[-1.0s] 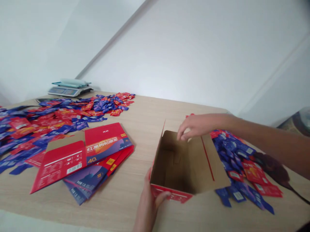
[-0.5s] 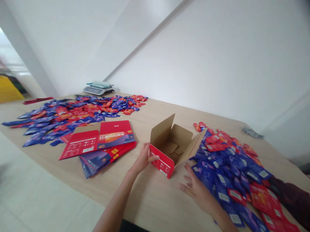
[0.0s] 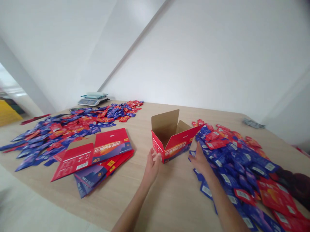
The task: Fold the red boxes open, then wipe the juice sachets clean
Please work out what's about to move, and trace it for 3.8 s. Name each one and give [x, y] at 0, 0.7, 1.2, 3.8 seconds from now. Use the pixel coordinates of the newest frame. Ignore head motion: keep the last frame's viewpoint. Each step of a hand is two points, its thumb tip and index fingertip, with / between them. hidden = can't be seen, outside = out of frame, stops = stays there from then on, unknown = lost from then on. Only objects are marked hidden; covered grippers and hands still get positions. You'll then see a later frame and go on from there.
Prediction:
red printed cardboard box: [172, 139] [161, 125] [160, 118] [162, 116]
left hand: [158, 155]/[153, 148] [153, 133]/[150, 130] [154, 127]/[152, 125] [70, 160]/[66, 160]
right hand: [186, 155]/[191, 142] [171, 139]/[174, 133] [170, 131]/[171, 128] [122, 145]/[126, 144]

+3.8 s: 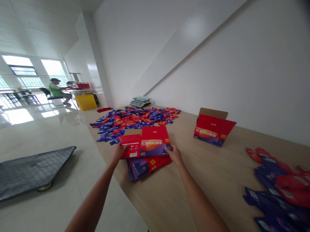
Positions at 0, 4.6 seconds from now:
red printed cardboard box: [145, 143] [203, 199]
left hand: [128, 145]/[125, 144] [178, 210]/[175, 201]
right hand: [165, 146]/[168, 147] outside

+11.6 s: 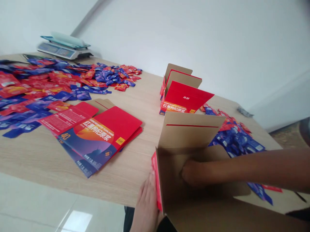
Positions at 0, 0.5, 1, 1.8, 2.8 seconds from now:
red printed cardboard box: [194, 177] [189, 170] [185, 154] [178, 118] [173, 103]
left hand: [160, 199]/[158, 177] [161, 201]/[162, 175] [165, 180]/[161, 169] [166, 131]/[160, 123] [160, 114]/[158, 111]
right hand: [184, 179]/[189, 181] [233, 148]/[227, 154] [207, 190]/[205, 178] [191, 142]/[190, 134] [183, 125]/[184, 119]

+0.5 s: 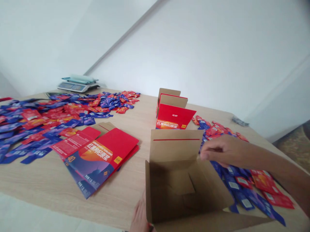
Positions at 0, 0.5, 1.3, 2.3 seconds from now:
red printed cardboard box: [184, 187] [179, 169] [171, 134] [166, 121]
left hand: [158, 225]/[158, 194] [159, 198]/[156, 187] [160, 147]/[155, 141] [156, 132]/[154, 129]
right hand: [203, 157]/[205, 163] [204, 209]/[202, 195] [185, 157]/[184, 149] [178, 140]/[178, 135]

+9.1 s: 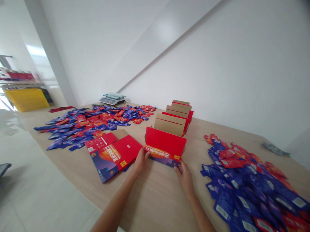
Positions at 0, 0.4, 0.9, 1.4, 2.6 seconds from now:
red printed cardboard box: [166, 143] [169, 137] [167, 132] [167, 128] [167, 128]
left hand: [151, 152]/[148, 150] [155, 147]/[154, 145] [156, 140]/[154, 138] [155, 138]/[154, 133] [103, 144]/[102, 140]
right hand: [176, 167]/[179, 158] [178, 159]/[181, 152] [175, 154]/[178, 147] [175, 146]/[178, 141] [120, 175]/[116, 167]

